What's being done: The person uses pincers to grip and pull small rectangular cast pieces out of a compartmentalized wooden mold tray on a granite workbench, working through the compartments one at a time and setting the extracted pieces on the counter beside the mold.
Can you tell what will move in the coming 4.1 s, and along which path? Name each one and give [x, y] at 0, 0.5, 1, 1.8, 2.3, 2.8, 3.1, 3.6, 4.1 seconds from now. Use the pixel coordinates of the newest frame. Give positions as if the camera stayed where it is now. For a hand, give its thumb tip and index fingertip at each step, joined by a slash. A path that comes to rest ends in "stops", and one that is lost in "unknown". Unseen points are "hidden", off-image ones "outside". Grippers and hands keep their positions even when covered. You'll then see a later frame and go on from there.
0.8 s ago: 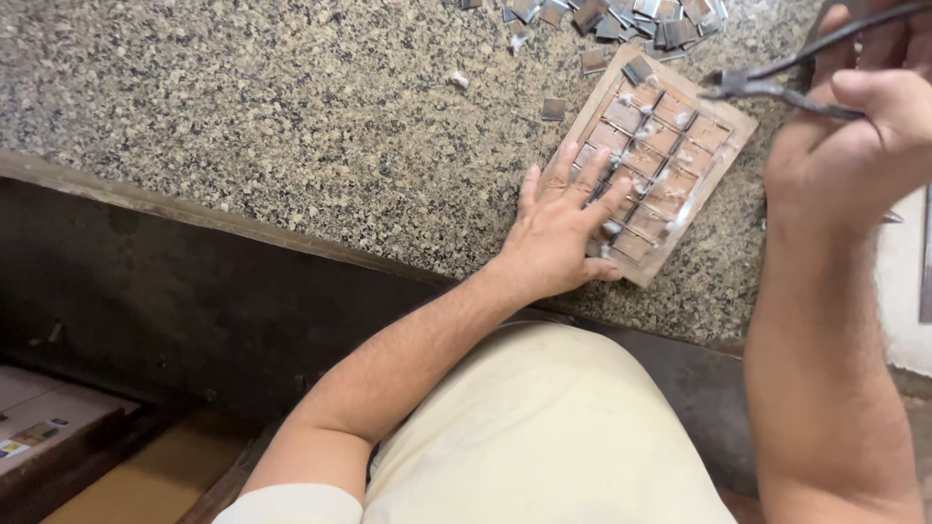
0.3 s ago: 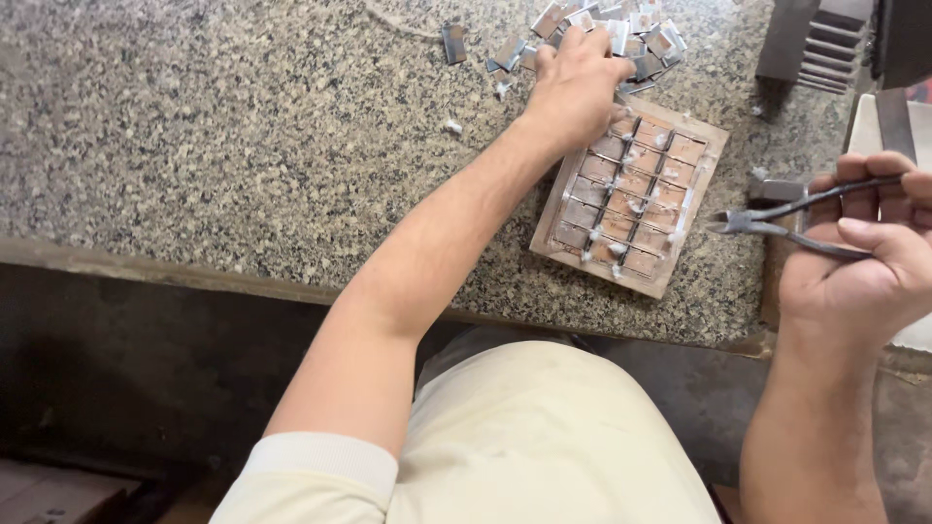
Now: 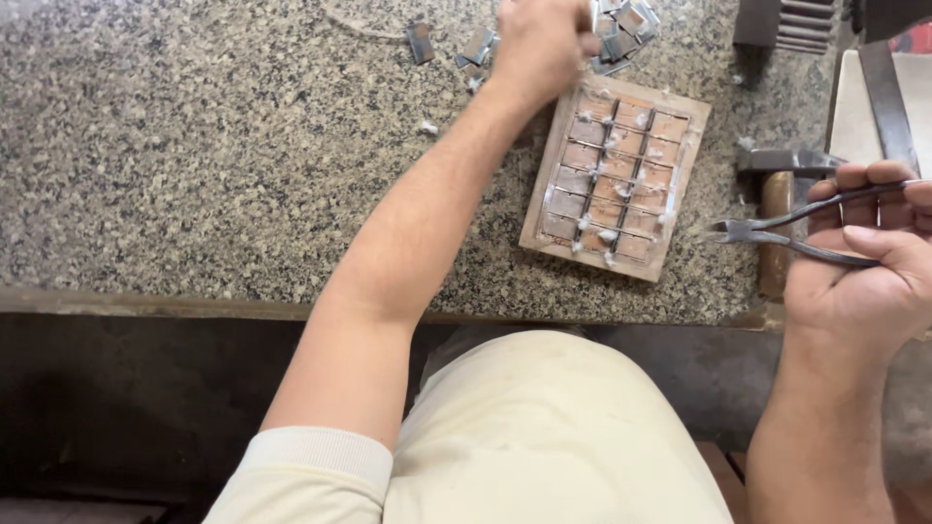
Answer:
metal pincers: [776, 231] [695, 232] [661, 226] [656, 228] [652, 228] [653, 223] [653, 222] [680, 178] [685, 189]
wooden compartment mold tray: [616, 176] [621, 173] [628, 169] [627, 161] [625, 160] [620, 162] [614, 164] [601, 167] [608, 163]
left hand: [612, 29]/[601, 15] [588, 239]/[581, 179] [596, 250]/[571, 175] [597, 243]/[572, 174] [601, 255]/[573, 175] [602, 266]/[589, 215] [635, 312]/[634, 258] [643, 308]/[626, 239] [631, 248]/[611, 243]
right hand: [859, 240]/[908, 205] [757, 226]/[777, 197] [696, 215]/[706, 204] [673, 215]/[683, 236] [678, 208]/[687, 225] [682, 204]/[691, 214] [678, 194]/[693, 203] [716, 129]/[744, 135] [719, 138]/[749, 143]

